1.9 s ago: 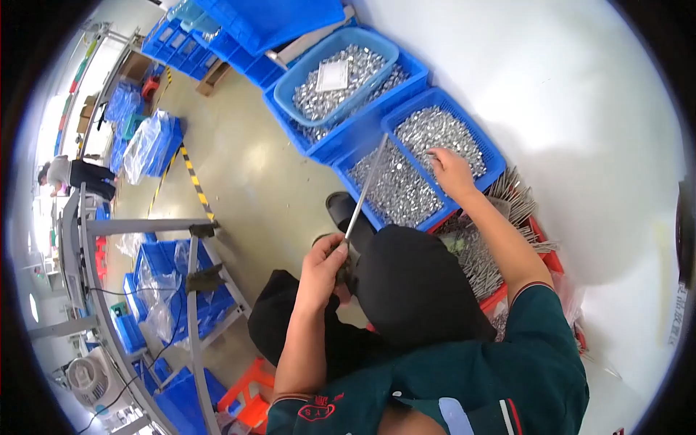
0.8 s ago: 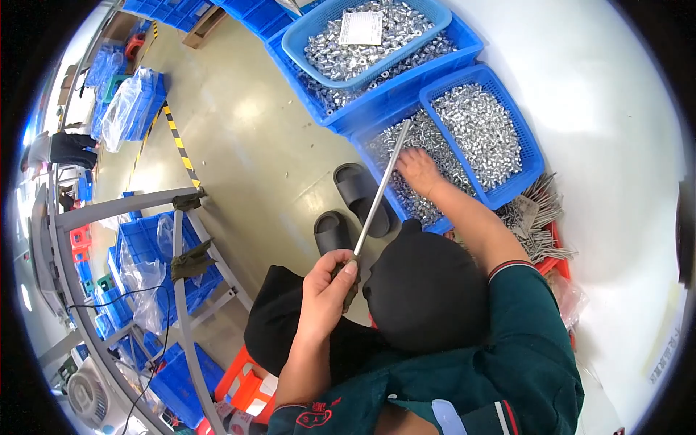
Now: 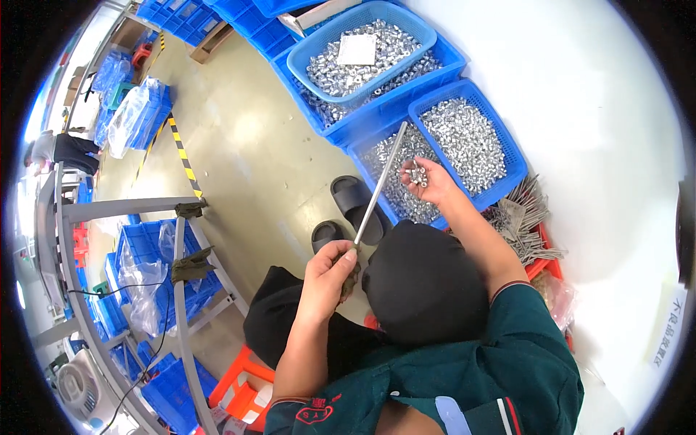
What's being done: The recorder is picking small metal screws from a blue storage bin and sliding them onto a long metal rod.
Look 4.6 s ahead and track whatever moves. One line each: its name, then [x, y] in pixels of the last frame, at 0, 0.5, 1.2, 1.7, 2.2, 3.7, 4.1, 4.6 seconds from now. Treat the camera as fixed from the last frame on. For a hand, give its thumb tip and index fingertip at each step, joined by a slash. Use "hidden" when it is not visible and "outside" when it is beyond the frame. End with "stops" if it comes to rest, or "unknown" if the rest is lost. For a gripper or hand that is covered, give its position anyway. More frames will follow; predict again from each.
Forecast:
long metal rod: [378, 188] [368, 184] [381, 188] [379, 164] [369, 176] [350, 181] [353, 190] [368, 199]
handful of small metal screws: [418, 175] [418, 152] [445, 125] [425, 180] [450, 132] [434, 142] [431, 135] [436, 132]
left hand: [351, 252]/[357, 250] [343, 251]/[349, 246] [347, 256]/[359, 258] [350, 239]/[366, 244] [339, 246]/[352, 248] [326, 251]/[340, 254] [327, 258]/[340, 259] [335, 262]/[345, 263]
right hand: [417, 156]/[406, 164] [411, 126]/[394, 139] [432, 84]/[404, 96] [388, 154]/[373, 158] [433, 109]/[416, 113] [413, 121]/[399, 127] [412, 105]/[406, 123] [411, 96]/[408, 111]

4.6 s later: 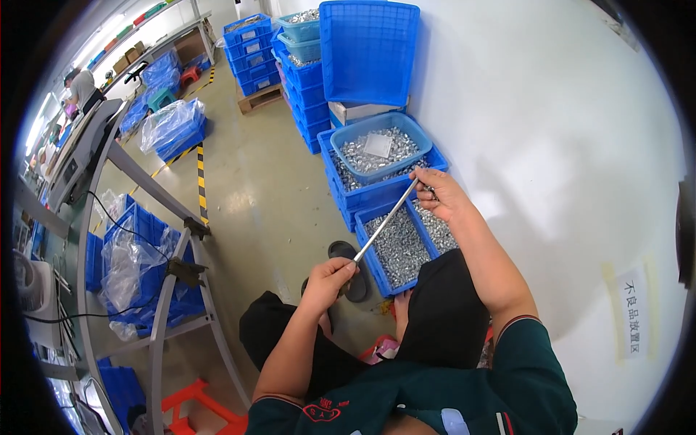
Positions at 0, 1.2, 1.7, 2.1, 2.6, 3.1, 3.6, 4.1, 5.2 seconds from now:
long metal rod: [384, 224] [383, 214] [384, 223] [379, 220] [376, 202] [376, 215] [380, 223] [379, 212] [383, 219]
handful of small metal screws: [428, 190] [433, 186] [432, 188] [420, 194] [410, 210] [423, 187] [422, 192] [423, 199] [429, 185]
left hand: [352, 265]/[357, 272] [351, 260]/[356, 266] [347, 266]/[352, 270] [349, 261]/[354, 266] [350, 248]/[357, 255] [346, 260]/[352, 266] [350, 263]/[355, 268] [349, 258]/[355, 263] [349, 265]/[353, 269]
right hand: [419, 168]/[415, 177] [428, 170]/[420, 175] [423, 169]/[417, 180] [407, 178]/[398, 186] [397, 196]/[392, 205] [419, 170]/[412, 180] [410, 177]/[405, 183] [413, 185]/[404, 189] [421, 165]/[413, 173]

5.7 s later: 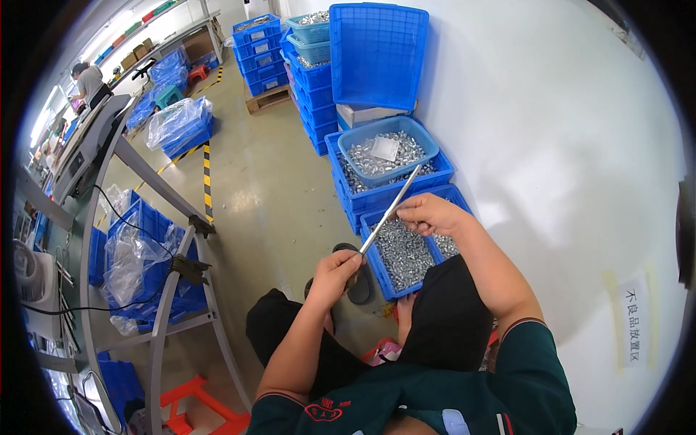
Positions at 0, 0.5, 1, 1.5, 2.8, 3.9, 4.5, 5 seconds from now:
handful of small metal screws: [422, 223] [440, 195] [439, 188] [437, 190] [436, 193] [435, 203] [438, 194] [414, 229]
right hand: [402, 209]/[396, 217] [431, 179]/[423, 182] [435, 173]/[424, 177] [429, 175]/[421, 181] [428, 173]/[423, 185] [424, 186]/[418, 192] [428, 176]/[424, 181] [393, 219]/[384, 222]

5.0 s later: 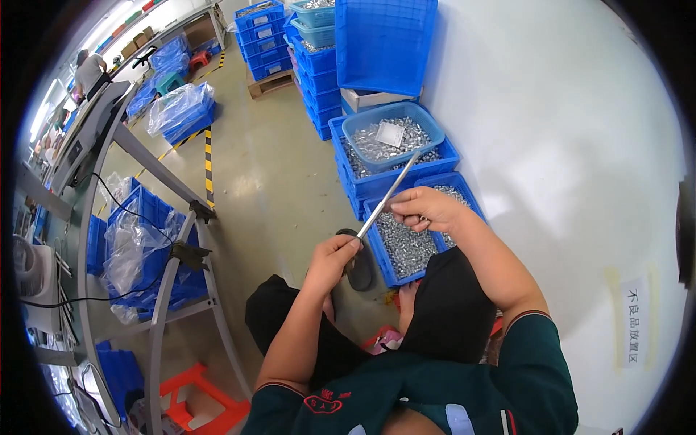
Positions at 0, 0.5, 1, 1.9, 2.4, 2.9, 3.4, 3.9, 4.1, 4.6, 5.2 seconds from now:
long metal rod: [386, 198] [388, 202] [389, 205] [393, 212] [386, 198] [387, 205] [394, 214] [387, 203] [387, 201] [397, 211] [394, 208]
handful of small metal screws: [420, 216] [432, 197] [436, 186] [442, 184] [427, 211] [434, 189] [443, 183] [422, 216] [434, 199] [446, 178] [435, 185]
right hand: [398, 206]/[389, 208] [424, 182]/[419, 185] [430, 172]/[422, 174] [428, 165]/[432, 170] [408, 203]/[399, 200] [427, 173]/[419, 179] [435, 164]/[436, 170] [406, 211]/[396, 208] [420, 193]/[410, 189] [442, 156]/[434, 168] [425, 162]/[414, 178]

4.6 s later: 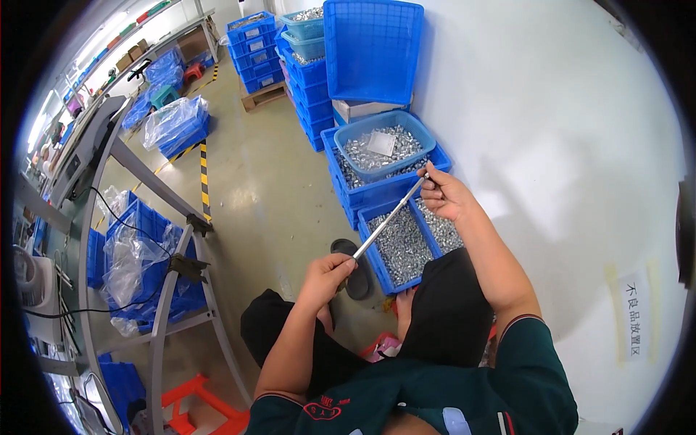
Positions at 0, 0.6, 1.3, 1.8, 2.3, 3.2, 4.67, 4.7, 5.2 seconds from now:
long metal rod: [387, 220] [384, 217] [378, 211] [389, 220] [384, 215] [380, 207] [384, 210] [383, 209] [378, 212]
handful of small metal screws: [435, 185] [424, 192] [420, 199] [433, 187] [423, 195] [422, 198] [409, 211] [407, 215] [426, 187]
right hand: [430, 163]/[422, 175] [413, 170]/[403, 186] [412, 189]/[405, 189] [427, 167]/[421, 176] [414, 171]/[401, 185] [414, 189]/[406, 192] [396, 189]/[397, 196] [391, 200]/[392, 205] [424, 174]/[415, 178]

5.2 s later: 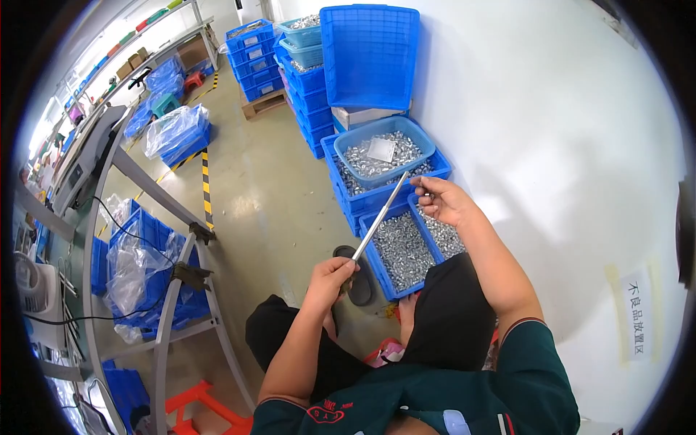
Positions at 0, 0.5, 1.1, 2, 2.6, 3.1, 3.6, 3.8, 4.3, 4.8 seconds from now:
long metal rod: [378, 220] [386, 226] [386, 234] [383, 224] [385, 227] [387, 227] [377, 219] [384, 217] [386, 222] [388, 230]
handful of small metal screws: [426, 194] [429, 192] [434, 194] [429, 191] [427, 193] [429, 193] [407, 207] [414, 219] [436, 186] [435, 189]
right hand: [423, 180]/[414, 184] [424, 179]/[418, 176] [426, 197]/[423, 195] [424, 175]/[419, 184] [416, 175]/[416, 180] [422, 173]/[422, 181] [395, 195]/[395, 201] [407, 213]/[399, 211] [432, 164]/[428, 173] [430, 167]/[425, 177]

